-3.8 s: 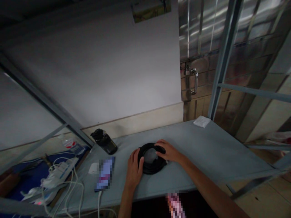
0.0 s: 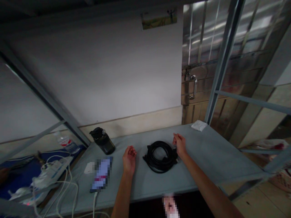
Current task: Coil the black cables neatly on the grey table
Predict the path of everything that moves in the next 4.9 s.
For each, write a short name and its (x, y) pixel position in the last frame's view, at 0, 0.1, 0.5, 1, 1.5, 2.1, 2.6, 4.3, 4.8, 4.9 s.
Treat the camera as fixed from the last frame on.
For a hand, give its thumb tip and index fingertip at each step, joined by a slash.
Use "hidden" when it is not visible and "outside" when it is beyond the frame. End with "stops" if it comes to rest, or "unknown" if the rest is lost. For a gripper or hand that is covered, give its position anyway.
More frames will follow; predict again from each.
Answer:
black cable: hidden hidden hidden hidden hidden (195, 130) (174, 127) (166, 147) (143, 142) (143, 142)
black cable: (161, 156) (161, 156) (161, 156) (167, 150) (185, 140) stops
left hand: (130, 147)/(131, 147) (130, 147)/(131, 147) (130, 146)/(131, 147) (131, 145)/(133, 147) (134, 145)/(135, 146) (133, 146)/(134, 147) (133, 146)/(136, 146) (136, 146)/(139, 146) stops
right hand: (174, 133)/(176, 141) (174, 133)/(176, 141) (162, 147)/(165, 148) (162, 161)/(162, 155) (178, 145)/(181, 143) (199, 128)/(195, 135) (174, 127)/(171, 133) unknown

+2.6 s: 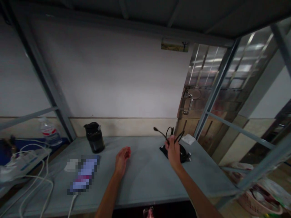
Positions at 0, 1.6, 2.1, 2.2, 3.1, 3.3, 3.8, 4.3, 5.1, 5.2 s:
black cable: (170, 136) (157, 155) (136, 145) (135, 146) (134, 151) stops
left hand: (128, 147)/(129, 149) (130, 148)/(131, 149) (129, 148)/(131, 150) (130, 149)/(131, 150) (128, 150)/(125, 149) (127, 150)/(125, 148) (127, 149)/(126, 149) (127, 149)/(126, 150) (135, 152)/(136, 152) (139, 154)/(139, 153)

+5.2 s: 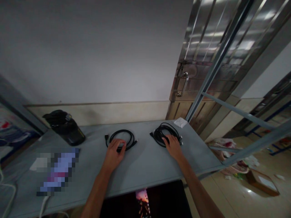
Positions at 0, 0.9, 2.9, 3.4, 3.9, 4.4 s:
black cable: hidden (187, 131) (174, 137) (119, 146) (121, 143) (121, 144)
left hand: (125, 144)/(125, 143) (129, 146)/(128, 145) (123, 144)/(126, 143) (113, 141)/(118, 139) (111, 138)/(117, 140) (117, 140)/(120, 139)
right hand: (163, 138)/(164, 138) (188, 137)/(185, 141) outside/(275, 122) (115, 148)/(109, 145) (126, 157)/(120, 155) (129, 156)/(126, 153)

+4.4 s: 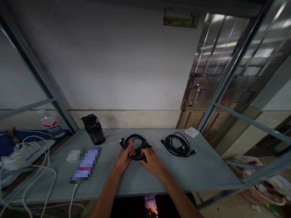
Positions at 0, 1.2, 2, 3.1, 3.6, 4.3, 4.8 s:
black cable: hidden hidden hidden hidden hidden (194, 140) (180, 144)
left hand: (133, 142)/(135, 142) (131, 142)/(128, 140) (127, 143)/(122, 139) (139, 147)/(140, 148) stops
right hand: (142, 159)/(140, 156) (151, 154)/(146, 150) (144, 156)/(140, 149) (153, 153)/(151, 152) (174, 150)/(174, 149) (193, 145)/(188, 146) (172, 150)/(170, 149)

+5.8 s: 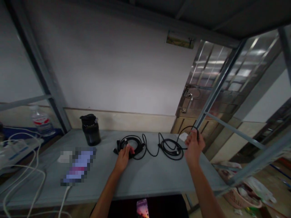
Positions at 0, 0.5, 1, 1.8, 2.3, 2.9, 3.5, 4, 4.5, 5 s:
black cable: (157, 148) (173, 150) (146, 147) (141, 149) (137, 151) (135, 151) (136, 151) (131, 145) stops
left hand: (129, 144)/(134, 152) (131, 145)/(134, 152) (131, 145)/(134, 153) (138, 150)/(136, 149) (132, 145)/(133, 144) (131, 144)/(129, 142) (131, 143)/(127, 150) (129, 144)/(123, 138) (128, 146)/(129, 144) (131, 151)/(134, 152)
right hand: (195, 129)/(191, 133) (245, 137)/(229, 134) (138, 162)/(136, 158) (137, 164)/(135, 164) (138, 165)/(136, 159) (135, 168)/(137, 164) (138, 164)/(136, 163) (133, 155)/(132, 153) (132, 156)/(133, 152) (144, 156)/(139, 150)

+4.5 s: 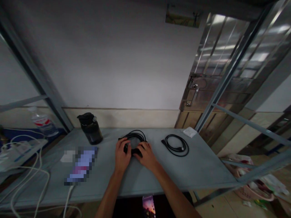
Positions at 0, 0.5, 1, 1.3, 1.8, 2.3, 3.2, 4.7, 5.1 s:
black cable: (176, 145) (176, 145) (177, 145) (177, 146) (172, 145) (165, 145) (181, 145) (157, 142) (153, 141)
left hand: (129, 145)/(130, 142) (133, 149)/(136, 150) (135, 149)/(138, 148) (152, 150)/(154, 149) (165, 145)/(165, 148) (152, 138)/(154, 136) (146, 137)/(148, 134) (156, 140)/(153, 138) (147, 141)/(144, 141)
right hand: (134, 154)/(135, 149) (147, 154)/(141, 147) (170, 150)/(171, 151) (170, 149)/(171, 151) (169, 153)/(168, 153) (184, 145)/(182, 150) (264, 122)/(249, 129) (157, 156)/(155, 155) (158, 156)/(154, 150)

